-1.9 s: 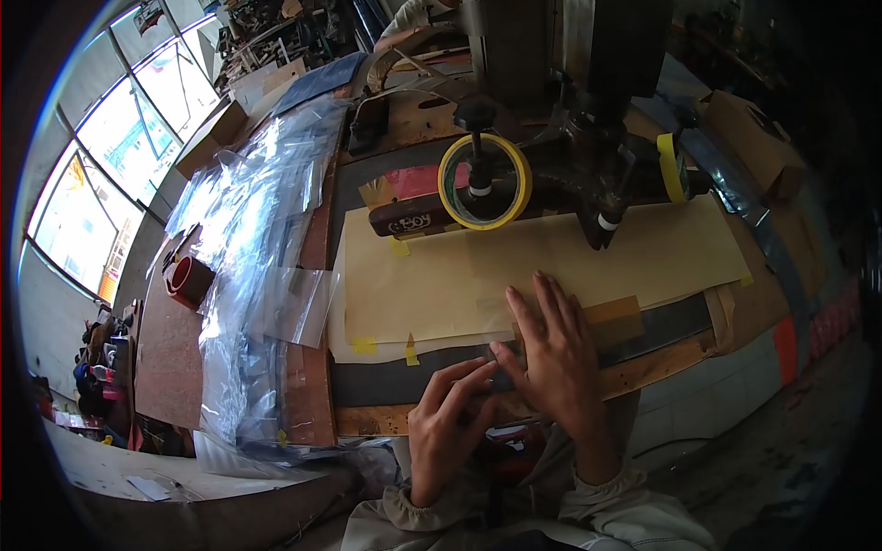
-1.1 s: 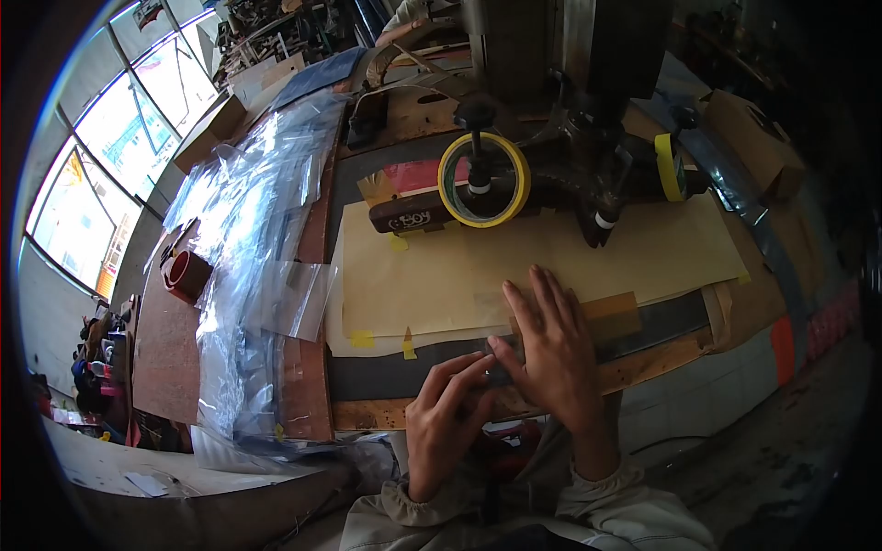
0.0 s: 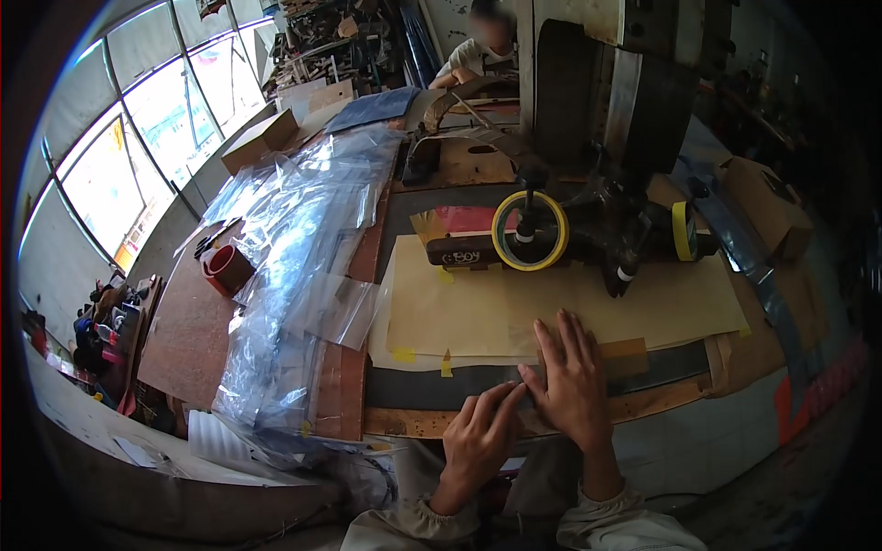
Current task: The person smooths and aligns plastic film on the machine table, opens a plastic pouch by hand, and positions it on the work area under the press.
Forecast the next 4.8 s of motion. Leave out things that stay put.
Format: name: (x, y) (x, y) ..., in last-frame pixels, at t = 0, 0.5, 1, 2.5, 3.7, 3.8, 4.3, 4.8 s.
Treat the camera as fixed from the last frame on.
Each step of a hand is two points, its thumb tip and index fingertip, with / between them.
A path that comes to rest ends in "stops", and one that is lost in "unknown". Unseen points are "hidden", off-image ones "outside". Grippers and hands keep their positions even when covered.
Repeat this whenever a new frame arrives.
left hand: (506, 410)/(520, 383) (517, 405)/(523, 388) (521, 412)/(519, 395) (514, 418)/(516, 402) stops
right hand: (524, 366)/(543, 321) (524, 368)/(543, 320) (530, 362)/(547, 318) (566, 399)/(567, 374) stops

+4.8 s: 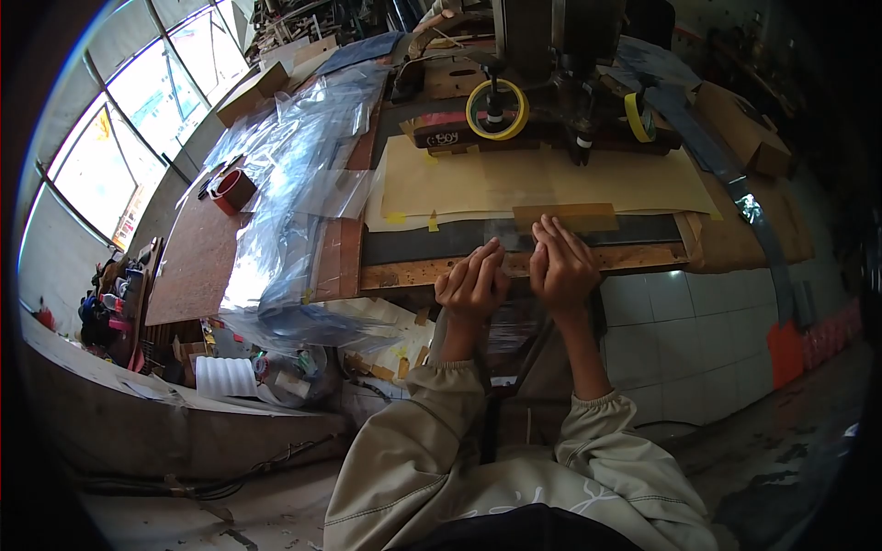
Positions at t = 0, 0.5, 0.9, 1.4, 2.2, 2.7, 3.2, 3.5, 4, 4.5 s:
clear plastic pouch: (514, 226) (514, 226) (514, 226) (514, 226) (501, 270) (493, 291) (524, 293) (523, 294) (520, 293) (521, 240)
left hand: (493, 260)/(496, 251) (493, 259)/(497, 251) (495, 260)/(497, 251) (517, 300)/(510, 296) (518, 330)/(526, 347) (489, 325)/(492, 304) (507, 341)/(518, 326) (504, 340)/(519, 325) (505, 337)/(519, 324) (510, 267)/(514, 243)
right hand: (541, 245)/(540, 225) (542, 246)/(539, 225) (541, 245)/(539, 224) (542, 245)/(538, 228) (550, 264)/(537, 249) (541, 350)/(535, 327) (523, 223)/(515, 196) (524, 222)/(509, 200) (508, 269)/(509, 234) (499, 222)/(509, 192)

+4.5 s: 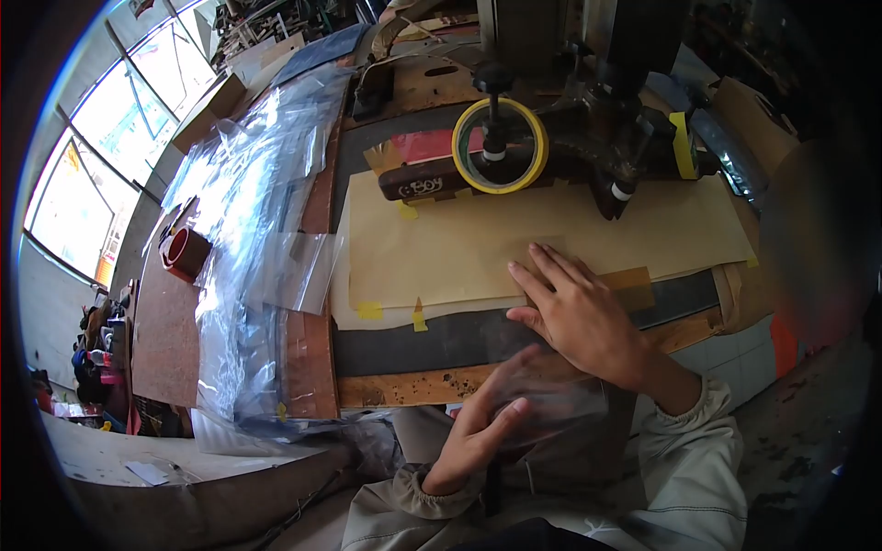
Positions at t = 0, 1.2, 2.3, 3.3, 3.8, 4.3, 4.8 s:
clear plastic pouch: (535, 325) (528, 275) (541, 278) (542, 282) (539, 272) stops
left hand: (526, 402)/(528, 347) (522, 355)/(510, 321) (517, 350)/(511, 325) unknown
right hand: (508, 316)/(518, 265) (520, 247)/(517, 210) (508, 259)/(516, 215) (508, 265)/(512, 214) (508, 262)/(515, 203) (506, 262)/(503, 206) (500, 259)/(504, 207)

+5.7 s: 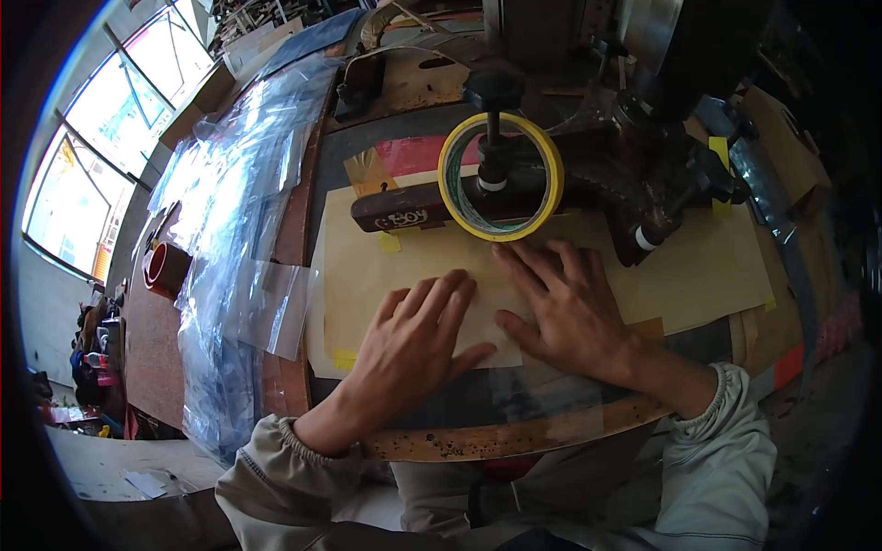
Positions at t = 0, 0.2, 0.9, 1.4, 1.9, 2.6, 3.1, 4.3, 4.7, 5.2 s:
left hand: (489, 353)/(469, 287) (476, 331)/(470, 276) (473, 319)/(471, 250) (468, 313)/(468, 249) (466, 308)/(470, 245) (461, 302)/(471, 241) (457, 304)/(466, 243) (478, 310)/(471, 246) stops
right hand: (499, 318)/(503, 246) (498, 317)/(504, 244) (502, 314)/(504, 244) (498, 320)/(528, 255) (499, 312)/(526, 248) (498, 304)/(520, 242) (498, 318)/(524, 251) stops

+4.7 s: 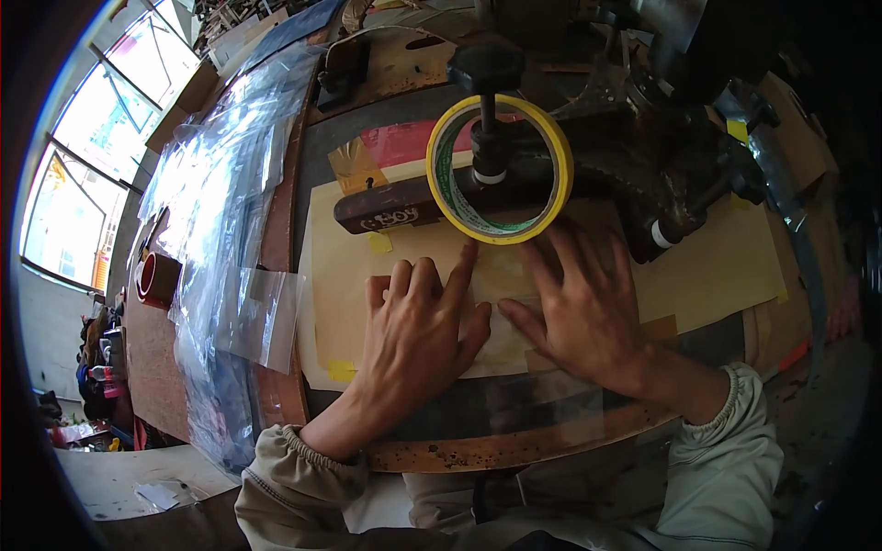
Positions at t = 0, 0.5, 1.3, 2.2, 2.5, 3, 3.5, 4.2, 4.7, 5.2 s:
clear plastic pouch: (533, 342) (534, 342) (533, 343) (533, 341) (533, 342) (532, 341) (531, 347) (538, 405) stops
left hand: (479, 313)/(467, 245) (475, 310)/(466, 243) (477, 304)/(467, 240) (482, 310)/(464, 264) (481, 309)/(465, 261) (481, 309)/(463, 263) (483, 325)/(459, 264) (515, 451)/(519, 424) stops
right hand: (502, 304)/(528, 235) (504, 308)/(529, 242) (505, 314)/(530, 248) (504, 311)/(528, 244) (505, 309)/(528, 242) (505, 308)/(529, 240) (518, 321)/(540, 260) (553, 441)/(550, 402) unknown

